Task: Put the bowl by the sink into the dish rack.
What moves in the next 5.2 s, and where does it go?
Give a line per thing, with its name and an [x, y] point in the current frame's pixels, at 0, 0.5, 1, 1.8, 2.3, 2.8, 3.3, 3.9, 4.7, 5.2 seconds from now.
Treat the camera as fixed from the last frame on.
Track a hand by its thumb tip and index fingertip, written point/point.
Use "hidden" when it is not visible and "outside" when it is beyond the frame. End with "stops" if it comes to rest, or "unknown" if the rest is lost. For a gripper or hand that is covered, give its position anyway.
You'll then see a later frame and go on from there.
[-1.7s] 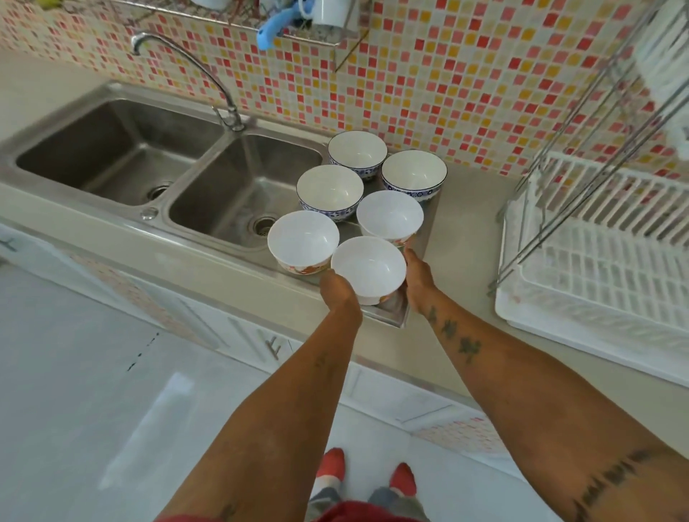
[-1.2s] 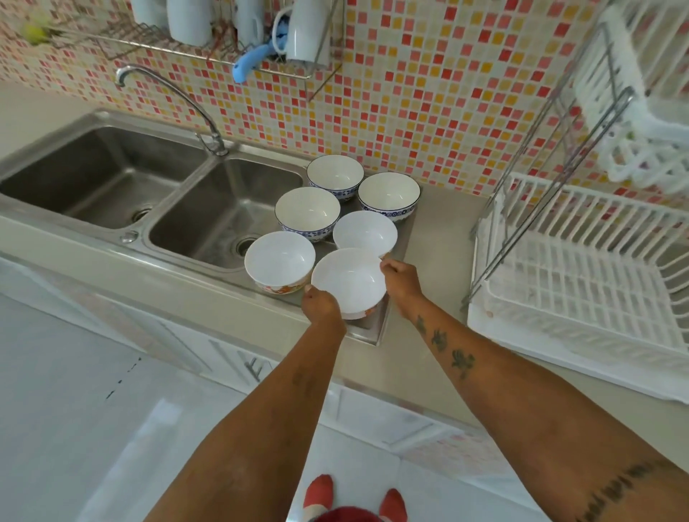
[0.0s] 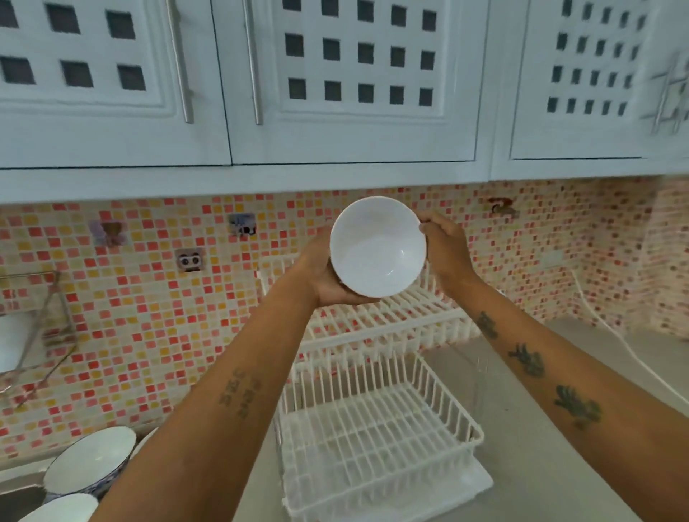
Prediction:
white bowl with colorful print: [378, 246] [417, 274] [431, 297] [427, 296] [430, 302] stops
white bowl with cartoon print: outside outside outside outside outside outside outside outside [3, 459] [261, 273]
left hand: [358, 225]/[377, 238] [423, 274]/[397, 265] [437, 311]/[421, 282] [433, 292]/[417, 274] [249, 265]/[247, 283] outside outside outside outside [210, 253]/[252, 255]
right hand: [424, 227]/[405, 223] [441, 241]/[425, 272] [430, 272]/[431, 261] [441, 267]/[433, 263] [281, 248]/[271, 256] [16, 450]/[19, 468] outside outside [39, 401]/[62, 389] [297, 232]/[287, 236]

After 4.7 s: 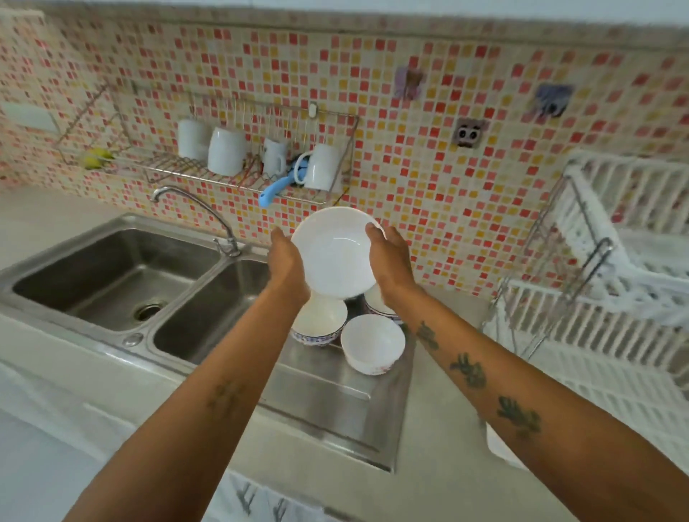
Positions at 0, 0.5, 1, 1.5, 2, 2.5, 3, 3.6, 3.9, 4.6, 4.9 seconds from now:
white bowl with cartoon print: [337, 253] [658, 167] outside outside outside outside outside outside stops
left hand: [280, 227]/[299, 232] [611, 117]/[658, 136] outside outside outside outside outside [593, 140]/[586, 165] [364, 181]/[361, 197] [332, 328]/[337, 336] [347, 334]/[354, 331]
right hand: [373, 223]/[377, 219] outside outside outside outside outside outside outside/[683, 157] [444, 182]/[439, 206] [399, 311]/[393, 316] [391, 320]/[387, 323]

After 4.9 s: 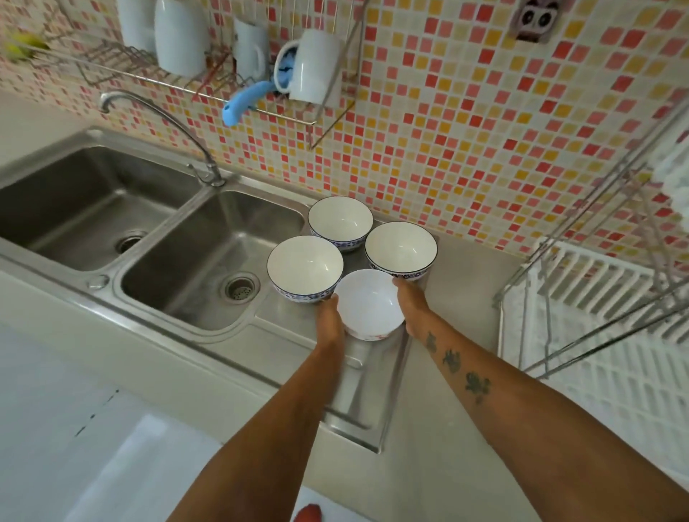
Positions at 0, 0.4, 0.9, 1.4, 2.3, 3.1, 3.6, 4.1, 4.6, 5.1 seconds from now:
white bowl with cartoon print: [369, 305] [369, 305] [377, 256] [654, 55] outside outside outside outside stops
left hand: [338, 295]/[347, 291] [341, 299]/[341, 292] [323, 255]/[349, 248] outside unknown
right hand: [392, 282]/[388, 284] [391, 283]/[388, 281] [410, 232]/[409, 230] outside unknown

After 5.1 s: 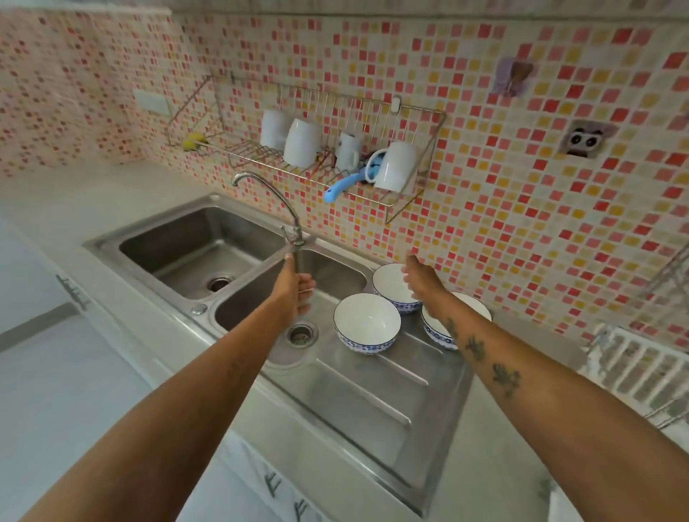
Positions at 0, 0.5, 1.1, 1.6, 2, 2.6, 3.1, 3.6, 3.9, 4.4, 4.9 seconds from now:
blue floral bowl: [367, 323] [367, 323] [361, 314] [373, 287] [534, 184] outside outside outside outside outside outside
left hand: [292, 251]/[316, 280] [320, 289]/[334, 306] [333, 294]/[356, 303] [332, 279]/[352, 282] [467, 166]/[499, 154] outside outside outside outside outside [586, 166]/[574, 190]
right hand: [409, 245]/[402, 271] [396, 292]/[410, 293] [393, 301]/[386, 307] [406, 255]/[400, 264] [623, 138]/[590, 140] unknown

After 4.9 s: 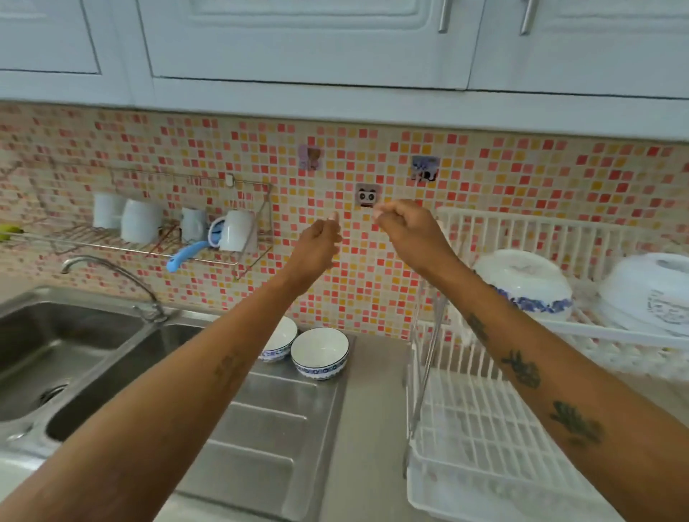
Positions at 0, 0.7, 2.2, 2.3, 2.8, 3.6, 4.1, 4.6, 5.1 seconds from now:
blue geometric-banded bowl: [320, 352] [320, 352] [301, 286] [300, 263] [451, 217] [550, 244] [537, 270] [531, 279] [532, 283]
left hand: [334, 215]/[341, 231] [275, 328]/[284, 346] [279, 264]/[306, 271] [281, 241]/[312, 246] [402, 182]/[452, 217] [576, 260]/[511, 212] [554, 294]/[502, 233] [547, 305]/[492, 244] [542, 241]/[486, 231]
right hand: [374, 211]/[370, 208] [331, 312]/[338, 322] [336, 287]/[333, 262] [339, 262]/[333, 233] [512, 224]/[508, 177] [578, 213]/[558, 242] [562, 244]/[549, 258] [556, 257]/[543, 264] [554, 245]/[572, 230]

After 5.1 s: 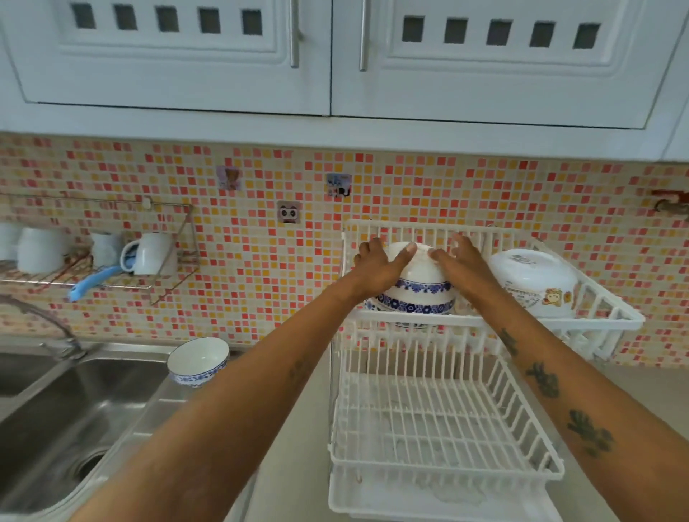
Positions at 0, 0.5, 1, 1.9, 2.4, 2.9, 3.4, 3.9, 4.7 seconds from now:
blue floral bowl: [198, 362] [198, 362] [198, 362] [196, 359] [201, 350] [204, 264] [316, 221] [427, 217] [415, 255]
left hand: [415, 244]/[379, 238] [257, 229]/[270, 240] [106, 318]/[121, 345] [179, 366]/[181, 369] [178, 351]/[187, 357] [179, 244]/[219, 256] [266, 188]/[323, 225] [444, 231]/[402, 180] [429, 280]/[396, 227]
right hand: [430, 247]/[449, 233] [282, 216]/[289, 199] [182, 311]/[196, 305] [207, 369]/[223, 362] [219, 365]/[232, 350] [242, 274]/[239, 241] [374, 194]/[353, 190] [464, 167]/[447, 202] [429, 227]/[428, 247]

